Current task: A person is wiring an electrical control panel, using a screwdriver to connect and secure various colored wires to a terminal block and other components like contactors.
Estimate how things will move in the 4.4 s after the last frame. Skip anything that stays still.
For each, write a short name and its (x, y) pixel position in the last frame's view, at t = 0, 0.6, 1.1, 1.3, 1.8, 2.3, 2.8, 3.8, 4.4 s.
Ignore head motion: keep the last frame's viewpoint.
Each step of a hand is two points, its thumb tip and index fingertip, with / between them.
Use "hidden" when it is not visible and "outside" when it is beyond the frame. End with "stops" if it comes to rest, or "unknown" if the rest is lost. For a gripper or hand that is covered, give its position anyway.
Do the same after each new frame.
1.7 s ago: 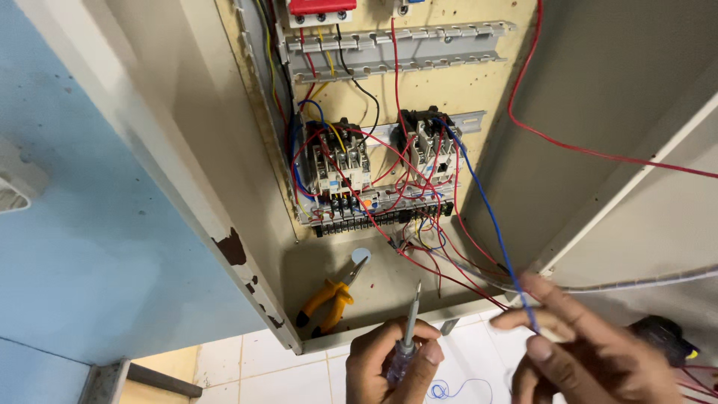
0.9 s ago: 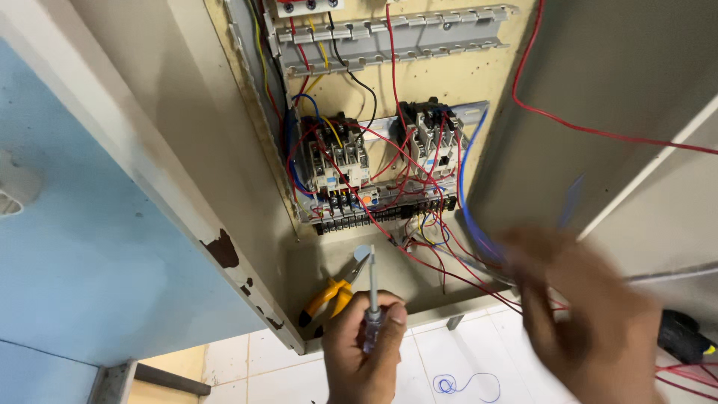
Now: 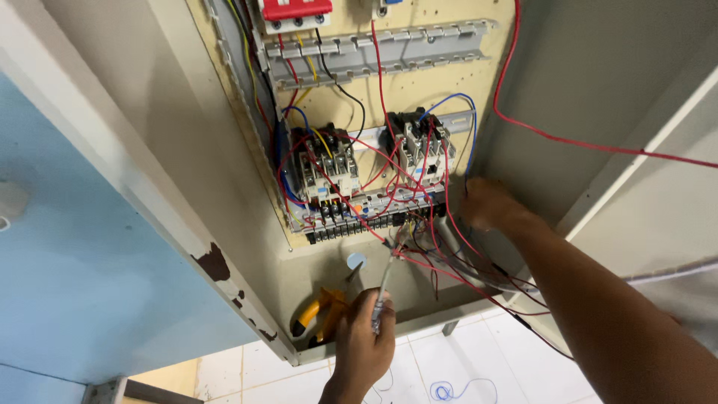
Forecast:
clear-handled tester screwdriver: (381, 295) (412, 230) (420, 230) (425, 230) (406, 236) (442, 224) (437, 223) (440, 220) (394, 233)
long blue wire: (473, 123) (474, 121) (477, 124) (514, 128) (535, 132) (504, 126) (509, 127) (467, 145) (465, 147)
left hand: (388, 306)/(390, 304) (416, 240)/(412, 239) (421, 237)/(425, 243) (425, 233)/(428, 232) (411, 239)/(413, 238) (435, 231)/(437, 228) (437, 232)/(436, 232) (435, 230)/(436, 231) (392, 240)/(392, 231)
right hand: (470, 203)/(472, 216) (439, 206)/(442, 209) (432, 228)/(433, 226) (441, 218)/(443, 218) (451, 194)/(465, 187) (449, 215)/(450, 226) (465, 194)/(457, 201) (460, 180)/(451, 182) (446, 198)/(444, 183)

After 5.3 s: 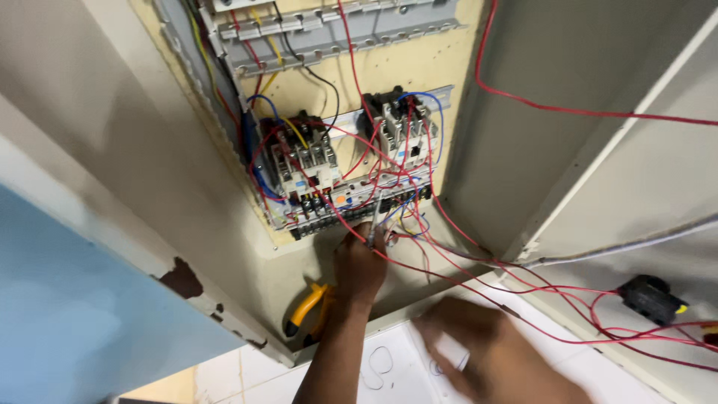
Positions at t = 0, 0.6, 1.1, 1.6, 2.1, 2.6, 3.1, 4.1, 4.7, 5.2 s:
clear-handled tester screwdriver: (374, 224) (377, 229) (403, 235) (392, 280) (387, 292) stops
yellow-handled long-nose pliers: (315, 299) (315, 299) (315, 299) (315, 299) (324, 282) (394, 222) (402, 218) (419, 208) (420, 217) (420, 215)
long blue wire: (441, 140) (441, 140) (442, 142) (441, 139) (443, 134) (455, 137) (454, 133) (453, 136) (446, 134) (444, 137)
left hand: (378, 231)/(377, 236) (377, 231)/(375, 236) (399, 249)/(396, 245) (377, 299)/(383, 286) (337, 296)/(325, 273) (393, 233)/(391, 216) (397, 215)/(396, 212) (408, 212)/(410, 210) (413, 236)/(421, 208) (403, 228)/(417, 216)
right hand: (432, 327)/(416, 316) (408, 247)/(402, 230) (418, 199)/(419, 195) (421, 202)/(420, 195) (419, 202)/(420, 197) (421, 208)/(425, 200) (419, 209)/(422, 208) (423, 215)/(423, 218) stops

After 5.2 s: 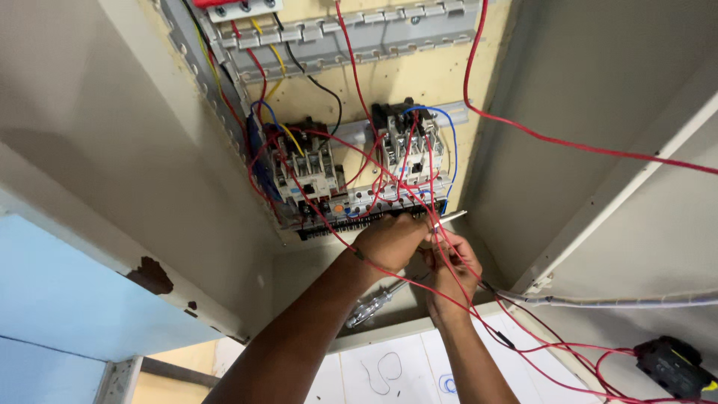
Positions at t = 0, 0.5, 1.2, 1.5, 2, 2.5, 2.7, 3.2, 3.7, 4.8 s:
yellow-handled long-nose pliers: (420, 231) (416, 236) (413, 245) (413, 249) (412, 249) (391, 254) (370, 275) (357, 293) (358, 288) (340, 328)
long blue wire: (455, 151) (459, 149) (453, 151) (451, 156) (450, 157) (480, 152) (483, 156) (474, 154) (457, 160) (455, 169)
left hand: (409, 241)/(425, 229) (410, 251)/(423, 227) (404, 257)/(413, 236) (407, 261)/(417, 240) (410, 261)/(418, 247) (389, 266)/(390, 252) (365, 293)/(374, 276) (383, 291)/(378, 291) (374, 290)/(370, 267) (348, 348)/(348, 305)
right hand: (433, 234)/(434, 233) (432, 231)/(434, 230) (427, 236)/(431, 238) (422, 229)/(419, 251) (439, 232)/(424, 255) (447, 230)/(471, 221) (453, 202)/(472, 195) (418, 231)/(422, 235) (386, 241)/(394, 240) (364, 270)/(385, 251)

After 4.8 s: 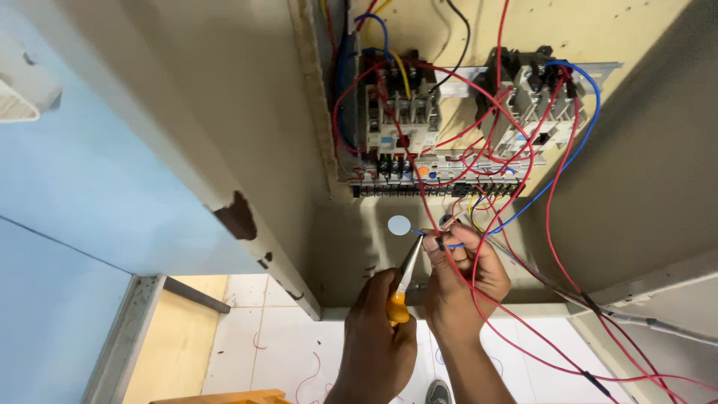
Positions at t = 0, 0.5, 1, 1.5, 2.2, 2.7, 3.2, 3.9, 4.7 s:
yellow-handled long-nose pliers: (397, 304) (390, 316) (388, 322) (387, 313) (384, 320) (381, 325) (387, 333) (389, 329) (392, 326)
long blue wire: (579, 148) (576, 156) (569, 163) (579, 159) (581, 166) (578, 157) (583, 162) (588, 179) (583, 182)
left hand: (398, 324)/(405, 279) (387, 334)/(397, 289) (381, 339)/(390, 308) (382, 330)/(392, 279) (376, 334)/(385, 313) (371, 346)/(381, 298) (375, 348)/(380, 305) (380, 344)/(390, 315) (382, 348)/(392, 315)
right hand: (430, 245)/(458, 229) (422, 254)/(444, 243) (420, 263)/(411, 252) (423, 258)/(406, 259) (421, 268)/(406, 288) (440, 265)/(419, 283) (436, 268)/(459, 312) (441, 271)/(435, 276) (437, 274)/(434, 274)

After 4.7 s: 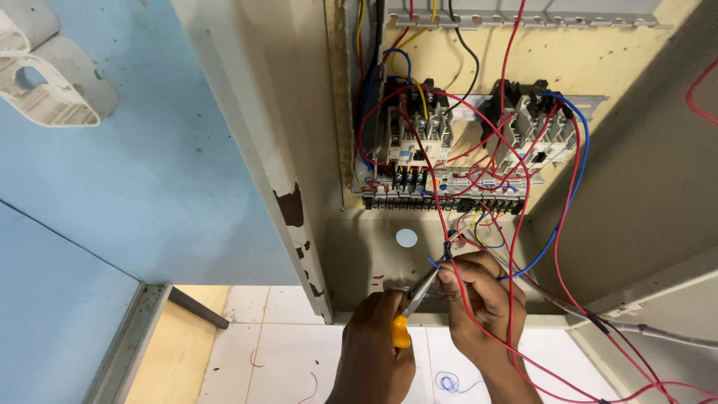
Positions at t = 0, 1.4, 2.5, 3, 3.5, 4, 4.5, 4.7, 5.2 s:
yellow-handled long-nose pliers: (401, 327) (397, 326) (402, 334) (393, 314) (392, 323) (396, 311) (410, 302) (414, 296) (398, 296)
long blue wire: (573, 193) (572, 193) (543, 188) (541, 199) (547, 188) (548, 189) (540, 190) (553, 189) (548, 192)
left hand: (391, 347)/(401, 315) (390, 342)/(400, 294) (396, 343)/(402, 320) (389, 330)/(395, 301) (385, 337)/(389, 295) (387, 321)/(392, 295) (399, 311)/(406, 290) (402, 305)/(410, 282) (384, 278)/(400, 287)
right hand: (445, 273)/(443, 273) (446, 281)/(438, 281) (427, 295)/(463, 306) (438, 293)/(460, 263) (431, 280)/(435, 266) (436, 275)/(456, 280) (431, 272)/(523, 276) (441, 262)/(528, 278) (466, 288)/(541, 312)

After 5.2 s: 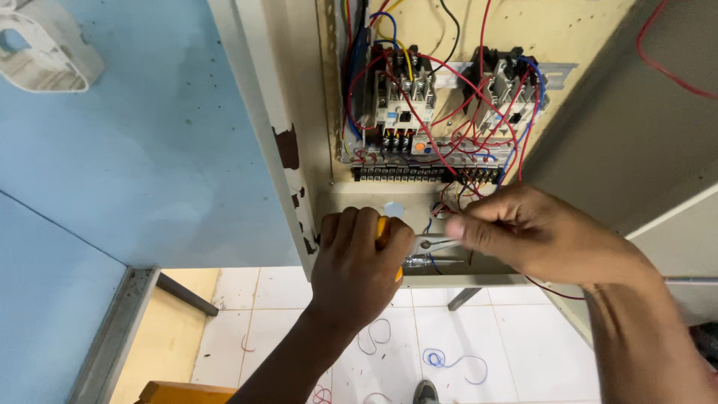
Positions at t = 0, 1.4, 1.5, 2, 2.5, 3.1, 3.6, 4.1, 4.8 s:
yellow-handled long-nose pliers: (389, 245) (398, 253) (395, 261) (393, 257) (409, 271) (412, 259) (414, 265) (409, 267) (405, 279)
long blue wire: (523, 137) (536, 132) (536, 129) (536, 129) (530, 134) (530, 134) (520, 140) (515, 139) (512, 141)
left hand: (376, 229)/(391, 236) (389, 272)/(396, 242) (394, 278)/(395, 254) (417, 266)/(396, 250) (405, 274)/(430, 238) (413, 266)/(425, 204) (413, 266)/(420, 209) (413, 265)/(415, 214) (405, 292)/(404, 263)
right hand: (452, 230)/(517, 246) (500, 215)/(515, 217) (520, 205)/(498, 204) (515, 196)/(492, 209) (485, 217)/(466, 214) (488, 222)/(465, 234) (482, 222)/(468, 225) (476, 219)/(463, 222) (473, 229)/(461, 233)

